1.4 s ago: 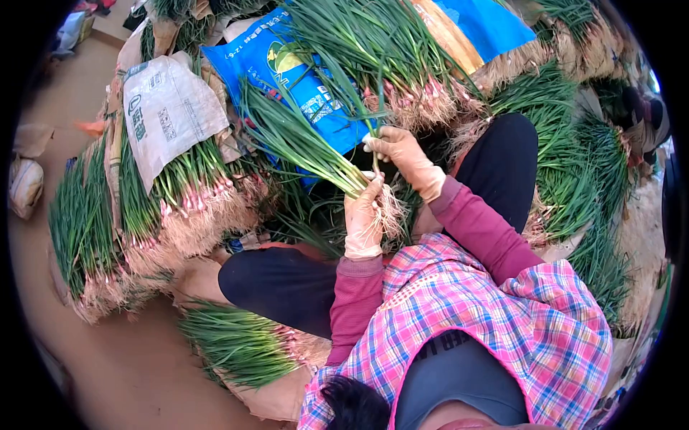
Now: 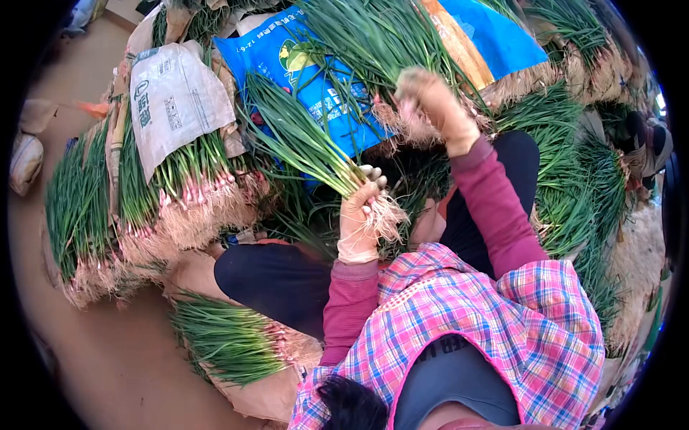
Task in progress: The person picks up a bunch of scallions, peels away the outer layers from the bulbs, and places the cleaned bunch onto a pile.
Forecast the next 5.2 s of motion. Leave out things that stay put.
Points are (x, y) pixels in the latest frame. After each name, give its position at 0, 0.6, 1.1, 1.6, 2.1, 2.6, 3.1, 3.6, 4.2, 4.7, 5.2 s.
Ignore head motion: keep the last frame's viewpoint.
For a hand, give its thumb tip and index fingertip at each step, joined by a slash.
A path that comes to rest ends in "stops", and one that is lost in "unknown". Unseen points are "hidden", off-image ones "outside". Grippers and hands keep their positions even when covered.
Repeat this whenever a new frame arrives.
bunch of scallions: (323, 159) (329, 165) (330, 160) (331, 147) (311, 158) (328, 157) (324, 165) (300, 173) (337, 165) (333, 171) (324, 162)
single scallion: hidden hidden hidden hidden (359, 93) (369, 119) (364, 121) hidden hidden hidden hidden
left hand: (370, 183)/(364, 167) (371, 186)/(378, 180) (379, 190)/(380, 182) (364, 182)/(370, 175) (360, 182)/(352, 159) (386, 181)/(380, 174) (371, 179)/(375, 175) (336, 195)/(340, 175) (385, 193)/(381, 180) (378, 192)/(381, 186) (369, 190)/(370, 171)
right hand: (399, 85)/(397, 84) (350, 140)/(350, 143) (376, 152)/(375, 154) (342, 175)/(343, 166) (399, 165)/(402, 164) (384, 160)/(389, 162) (368, 143)/(362, 149) (386, 207)/(391, 198) (380, 158)/(380, 160) (387, 143)/(380, 143) (367, 132)/(371, 126)

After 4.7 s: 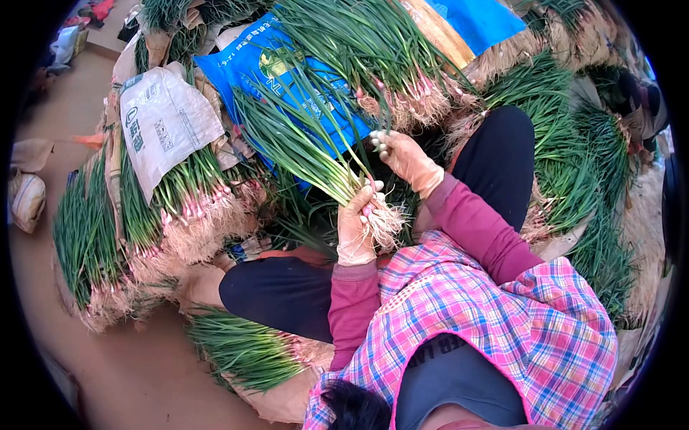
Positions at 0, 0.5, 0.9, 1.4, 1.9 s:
bunch of scallions: (321, 170) (310, 163) (300, 163) (275, 179) (307, 163)
left hand: (367, 185)/(371, 179) (358, 184)/(357, 165) (354, 188)/(346, 157) (325, 203)/(311, 178) (357, 189)/(354, 175)
right hand: (373, 135)/(366, 136) (350, 127)/(355, 121) (403, 98)/(413, 90) (380, 101)/(383, 102) (363, 161)/(359, 160)

